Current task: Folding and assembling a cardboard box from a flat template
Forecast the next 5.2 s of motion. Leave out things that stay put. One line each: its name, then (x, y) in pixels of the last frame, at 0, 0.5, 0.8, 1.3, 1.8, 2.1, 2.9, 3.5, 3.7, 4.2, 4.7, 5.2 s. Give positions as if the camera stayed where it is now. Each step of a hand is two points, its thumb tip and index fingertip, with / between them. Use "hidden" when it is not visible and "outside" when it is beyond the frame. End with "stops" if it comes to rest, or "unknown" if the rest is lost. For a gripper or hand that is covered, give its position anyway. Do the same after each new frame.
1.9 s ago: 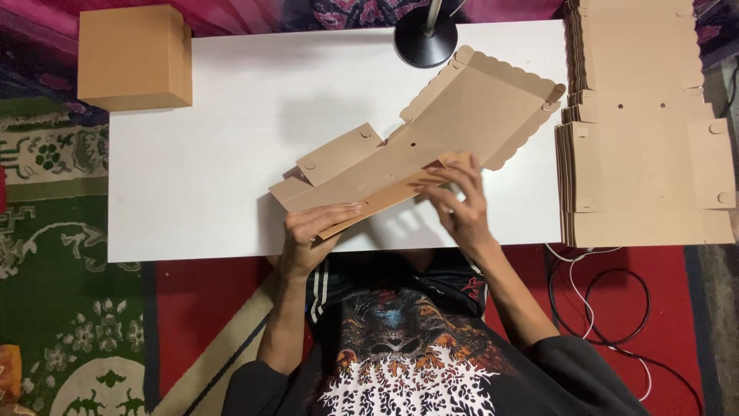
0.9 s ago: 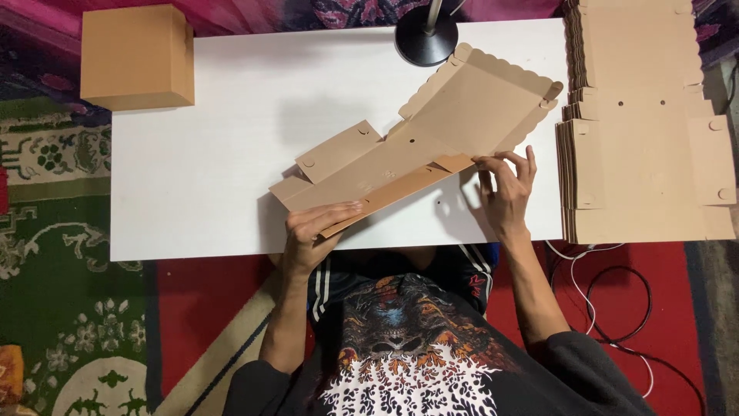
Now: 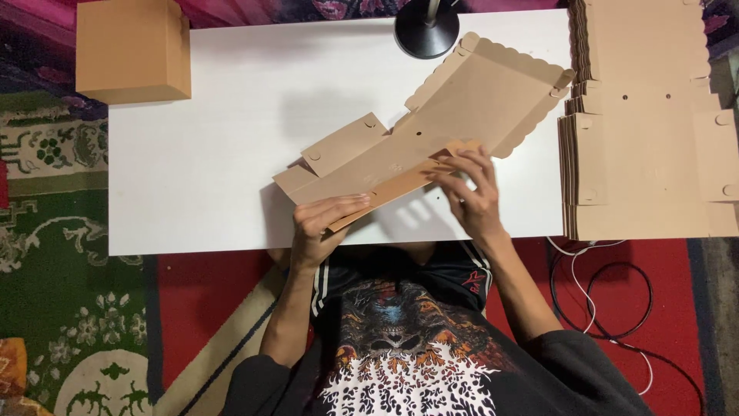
brown cardboard box template with scalloped lid: (421, 142) (419, 144) (419, 142) (421, 148) (423, 146) (420, 143) (415, 148) (411, 149) (410, 146) (415, 147) (441, 153) (444, 146)
left hand: (360, 213)/(373, 208) (357, 212)/(368, 208) (358, 211)/(368, 208) (358, 214)/(368, 211) (355, 210)/(367, 207) (355, 204)/(366, 202) (351, 206)/(356, 204) (347, 210)/(354, 208) (347, 212)/(352, 209) (347, 208)/(351, 207) (373, 216)/(378, 214) (367, 205)/(372, 203)
right hand: (440, 180)/(432, 175) (459, 166)/(452, 163) (472, 159)/(467, 157) (424, 187)/(430, 160) (425, 182)/(422, 177) (455, 167)/(452, 161) (448, 174)/(449, 157) (425, 182)/(415, 175) (448, 166)/(440, 162) (475, 155)/(465, 151) (426, 199)/(436, 178) (431, 185)/(425, 180)

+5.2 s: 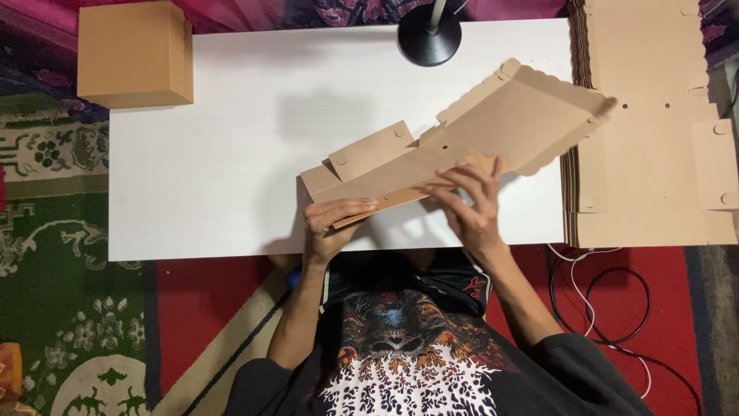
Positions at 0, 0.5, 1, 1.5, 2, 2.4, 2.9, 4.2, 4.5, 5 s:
brown cardboard box template with scalloped lid: (447, 155) (429, 148) (423, 150) (432, 144) (423, 145) (421, 146) (418, 149) (417, 148) (418, 153) (430, 153)
left hand: (370, 214)/(376, 211) (364, 214)/(367, 210) (360, 215)/(366, 213) (381, 217)/(393, 215) (362, 215)/(369, 213) (361, 215)/(366, 213) (356, 216)/(359, 214) (355, 219)/(360, 218) (358, 222)/(363, 221) (375, 223)/(383, 223)
right hand: (434, 193)/(428, 188) (466, 174)/(459, 171) (485, 167)/(481, 164) (398, 212)/(402, 197) (446, 180)/(438, 175) (458, 174)/(451, 170) (469, 166)/(476, 153) (465, 168)/(458, 163) (481, 165)/(483, 154) (389, 219)/(386, 214)

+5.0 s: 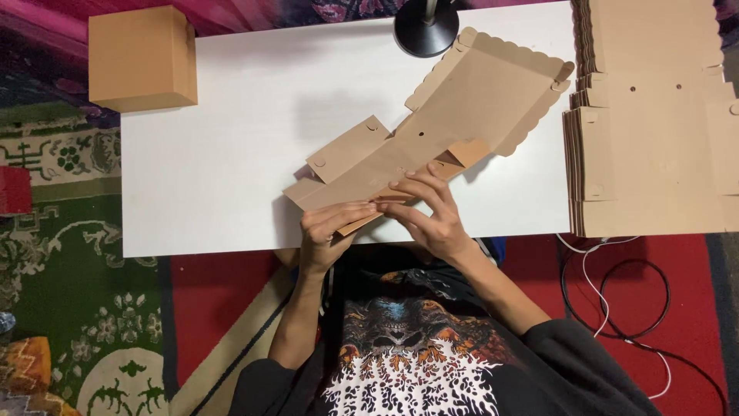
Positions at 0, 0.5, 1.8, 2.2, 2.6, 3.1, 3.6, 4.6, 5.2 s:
brown cardboard box template with scalloped lid: (424, 142) (422, 139) (439, 147) (442, 151) (436, 146) (427, 147) (423, 146) (419, 145) (419, 139)
left hand: (370, 214)/(378, 214) (365, 212)/(371, 210) (357, 210)/(365, 203) (365, 212)/(383, 207) (359, 207)/(376, 204) (350, 208)/(362, 204) (347, 207)/(355, 205) (342, 207)/(353, 202) (348, 204)/(356, 200)
right hand: (386, 210)/(382, 205) (462, 167)/(453, 161) (460, 177)/(462, 162) (393, 203)/(388, 197) (440, 185)/(432, 180) (464, 170)/(457, 166) (484, 160)/(479, 151) (451, 165)/(446, 162) (465, 161)/(464, 162)

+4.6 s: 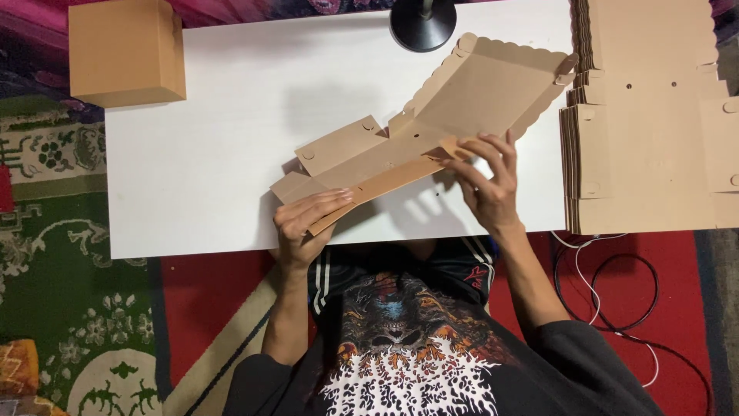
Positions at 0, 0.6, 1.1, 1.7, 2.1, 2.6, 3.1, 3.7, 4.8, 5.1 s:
left hand: (342, 208)/(353, 203) (348, 205)/(356, 201) (344, 205)/(354, 200) (361, 207)/(374, 206) (356, 207)/(369, 204) (351, 208)/(362, 206) (348, 212)/(356, 209) (359, 211)/(372, 207) (341, 209)/(349, 207) (344, 209)/(351, 207)
right hand: (451, 164)/(446, 160) (465, 159)/(464, 160) (484, 152)/(479, 156) (377, 205)/(373, 201) (441, 173)/(432, 167) (460, 166)/(455, 159) (484, 152)/(479, 150) (375, 206)/(374, 204) (470, 151)/(467, 148) (462, 163)/(464, 148)

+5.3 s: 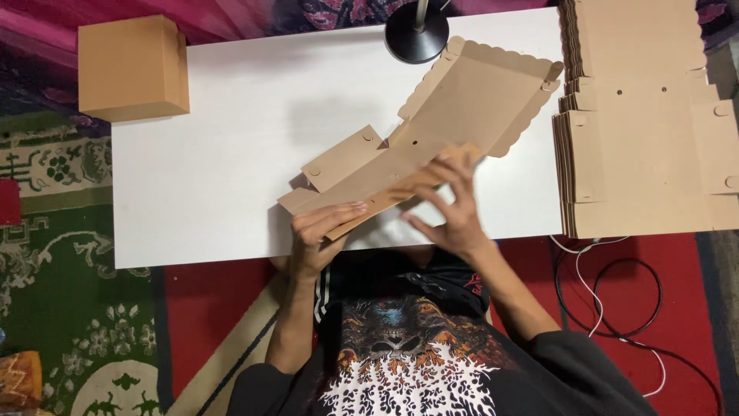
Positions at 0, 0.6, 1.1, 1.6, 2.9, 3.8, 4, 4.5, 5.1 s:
right hand: (400, 209)/(410, 187) (432, 182)/(427, 176) (449, 170)/(443, 166) (469, 157)/(468, 151) (453, 173)/(445, 168) (459, 179)/(462, 160) (393, 207)/(394, 191) (402, 197)/(399, 191) (452, 171)/(441, 169)

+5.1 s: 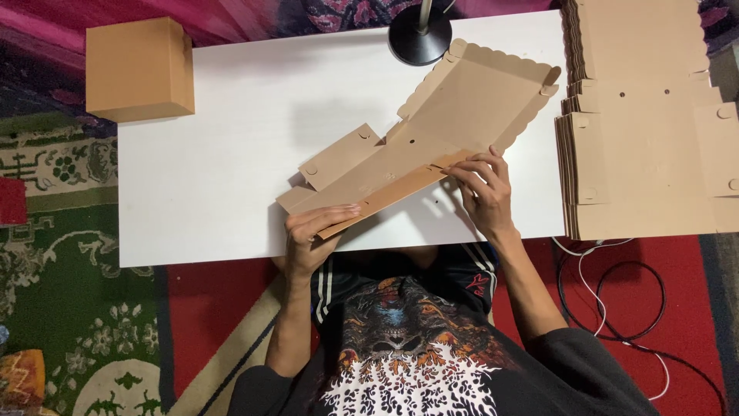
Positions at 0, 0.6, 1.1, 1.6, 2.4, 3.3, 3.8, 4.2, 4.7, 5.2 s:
left hand: (354, 219)/(360, 217) (349, 221)/(357, 220) (364, 219)/(376, 218) (353, 219)/(363, 217) (348, 217)/(356, 215) (359, 220)/(368, 217) (355, 221)/(368, 217) (353, 226)/(367, 221) (348, 223)/(358, 221) (341, 223)/(347, 220)
right hand: (456, 172)/(445, 171) (475, 163)/(473, 159) (385, 212)/(385, 203) (428, 189)/(419, 186) (466, 166)/(463, 165) (376, 216)/(376, 205) (410, 198)/(406, 192) (454, 178)/(450, 173) (458, 173)/(452, 166) (469, 170)/(469, 154)

